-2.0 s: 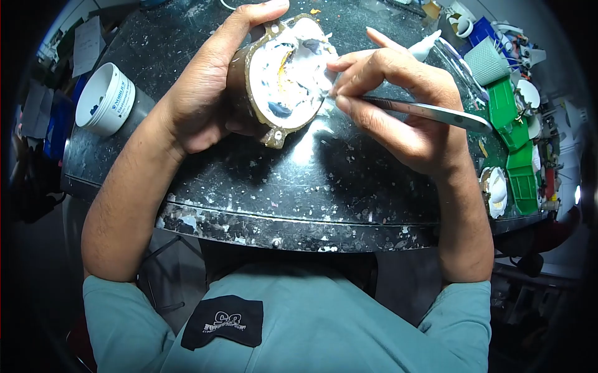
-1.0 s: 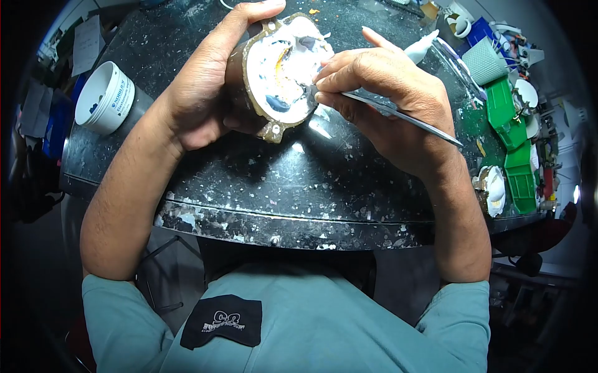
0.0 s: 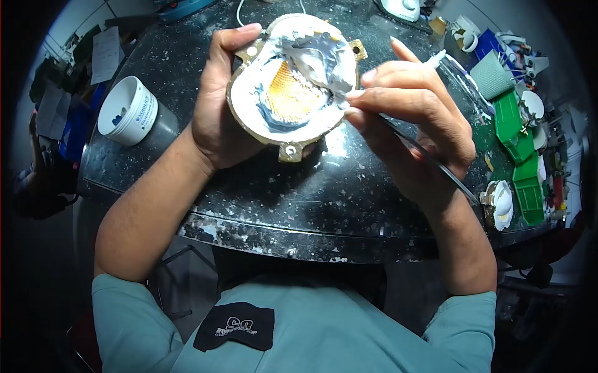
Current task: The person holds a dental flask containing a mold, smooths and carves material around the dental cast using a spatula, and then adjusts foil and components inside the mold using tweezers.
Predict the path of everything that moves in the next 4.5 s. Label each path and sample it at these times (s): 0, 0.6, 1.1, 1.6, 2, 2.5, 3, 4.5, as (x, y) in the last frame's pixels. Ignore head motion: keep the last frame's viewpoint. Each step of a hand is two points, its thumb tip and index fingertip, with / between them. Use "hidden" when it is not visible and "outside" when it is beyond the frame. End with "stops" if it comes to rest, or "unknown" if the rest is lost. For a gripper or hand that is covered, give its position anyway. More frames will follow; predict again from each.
brass dental flask with plaster mold: (292, 86) (296, 84) (321, 136) (303, 162) (305, 157) (310, 159) (317, 134) (315, 118)
metal scalpel-like carving tool: (409, 143) (403, 144) (426, 117) (407, 124) (410, 130) (423, 143) (427, 115) (379, 171)
left hand: (234, 21)/(320, 39) (242, 32)/(321, 45) (277, 46)/(344, 93) (289, 66)/(341, 115) (297, 75)/(337, 105) (305, 78)/(341, 113) (282, 58)/(334, 92) (297, 94)/(331, 89)
right hand: (355, 118)/(361, 103) (363, 108)/(366, 91) (378, 110)/(371, 84) (363, 135)/(358, 120) (360, 134)/(356, 122) (374, 141)/(371, 135) (382, 100)/(382, 83) (335, 132)/(339, 122)

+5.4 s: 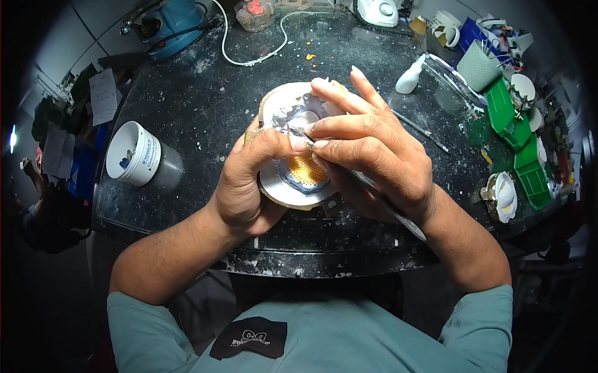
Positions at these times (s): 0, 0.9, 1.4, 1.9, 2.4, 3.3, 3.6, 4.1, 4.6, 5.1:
brass dental flask with plaster mold: (301, 145) (304, 146) (303, 147) (298, 132) (278, 104) (316, 129) (313, 137) (314, 139) stops
metal scalpel-like carving tool: (366, 186) (369, 190) (366, 191) (391, 159) (391, 115) (388, 165) (386, 167) (384, 170) (380, 175) (378, 172)
left hand: (284, 134)/(315, 118) (296, 132)/(313, 111) (297, 129)/(315, 115) (239, 92)/(303, 88) (211, 83)/(275, 66) (319, 135)/(323, 97) (320, 135)/(322, 97) (317, 133)/(320, 97) (318, 135)/(321, 105) (317, 132)/(318, 107)
right hand: (322, 160)/(323, 150) (333, 165)/(325, 149) (334, 169)/(328, 149) (346, 131)/(351, 120) (377, 97)/(365, 89) (344, 143)/(343, 130) (340, 151)/(336, 135) (342, 151)/(339, 134) (343, 154)/(333, 139) (341, 148)/(337, 135)

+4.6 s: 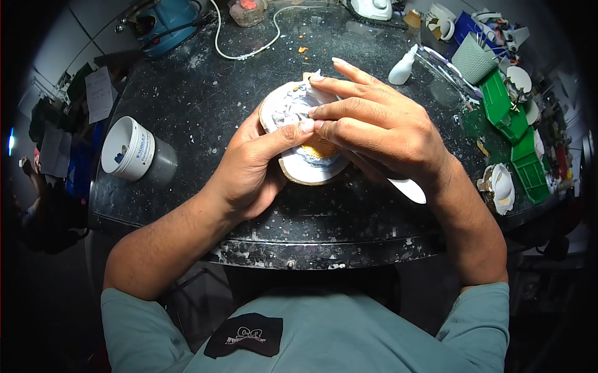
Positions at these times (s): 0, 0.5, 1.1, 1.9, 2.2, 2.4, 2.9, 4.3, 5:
brass dental flask with plaster mold: (306, 130) (304, 131) (305, 129) (289, 108) (289, 99) (314, 115) (300, 107) (300, 114) (297, 113)
metal scalpel-like carving tool: (370, 162) (368, 160) (365, 158) (357, 127) (366, 145) (380, 119) (365, 156) (353, 165) (350, 171)
left hand: (307, 122)/(311, 95) (306, 120)/(308, 96) (305, 118)/(306, 95) (245, 87)/(288, 75) (232, 88)/(283, 68) (252, 100)/(307, 85) (288, 116)/(280, 73) (291, 119)/(282, 83) (291, 120)/(276, 82)
right hand: (332, 142)/(321, 127) (331, 136)/(325, 122) (332, 134)/(322, 122) (313, 117)/(315, 102) (315, 112)/(310, 93) (330, 95)/(327, 73) (321, 132)/(321, 121) (319, 144)/(320, 123) (318, 147)/(316, 127)

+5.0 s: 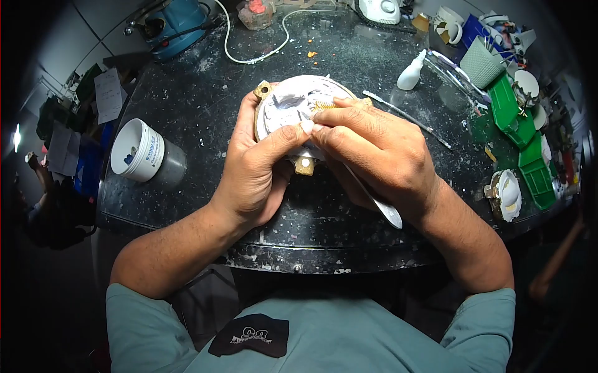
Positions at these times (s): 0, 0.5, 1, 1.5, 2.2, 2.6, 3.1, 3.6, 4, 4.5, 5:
brass dental flask with plaster mold: (306, 119) (305, 116) (307, 118) (316, 124) (287, 131) (296, 149) (297, 151) (296, 149) stops
metal scalpel-like carving tool: (357, 178) (361, 174) (361, 175) (404, 107) (382, 116) (375, 123) (372, 127) (370, 131) (370, 133) (373, 133) (376, 137)
left hand: (300, 126)/(285, 88) (301, 124)/(285, 83) (302, 124)/(285, 86) (251, 99)/(305, 88) (232, 80)/(309, 97) (251, 80)/(314, 112) (256, 86)/(313, 112) (252, 89)/(314, 105) (251, 91)/(313, 110) (249, 86)/(319, 107) (252, 88)/(317, 106)
right hand: (326, 154)/(324, 134) (328, 151)/(324, 130) (329, 154)/(329, 132) (365, 94)/(370, 79) (338, 114)/(329, 97) (331, 120)/(327, 108) (332, 125)/(328, 116) (331, 128)/(328, 116) (330, 129)/(328, 121) (333, 129)/(331, 121) (332, 130)/(332, 125)

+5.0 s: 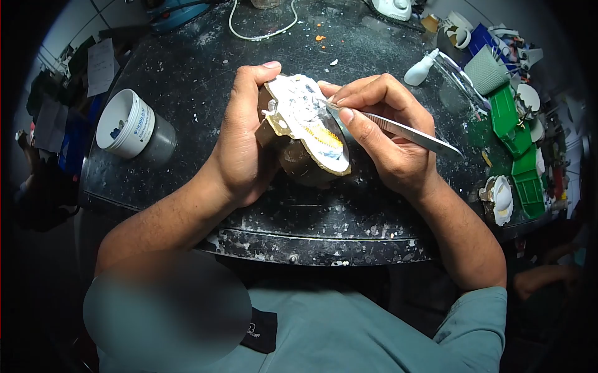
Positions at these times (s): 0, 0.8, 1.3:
metal scalpel-like carving tool: (392, 126) (396, 120) (408, 121)
left hand: (265, 59)/(331, 88) (276, 68)/(316, 98) (259, 64)/(326, 77)
right hand: (346, 114)/(346, 108) (352, 109)/(349, 98) (366, 109)/(367, 92)

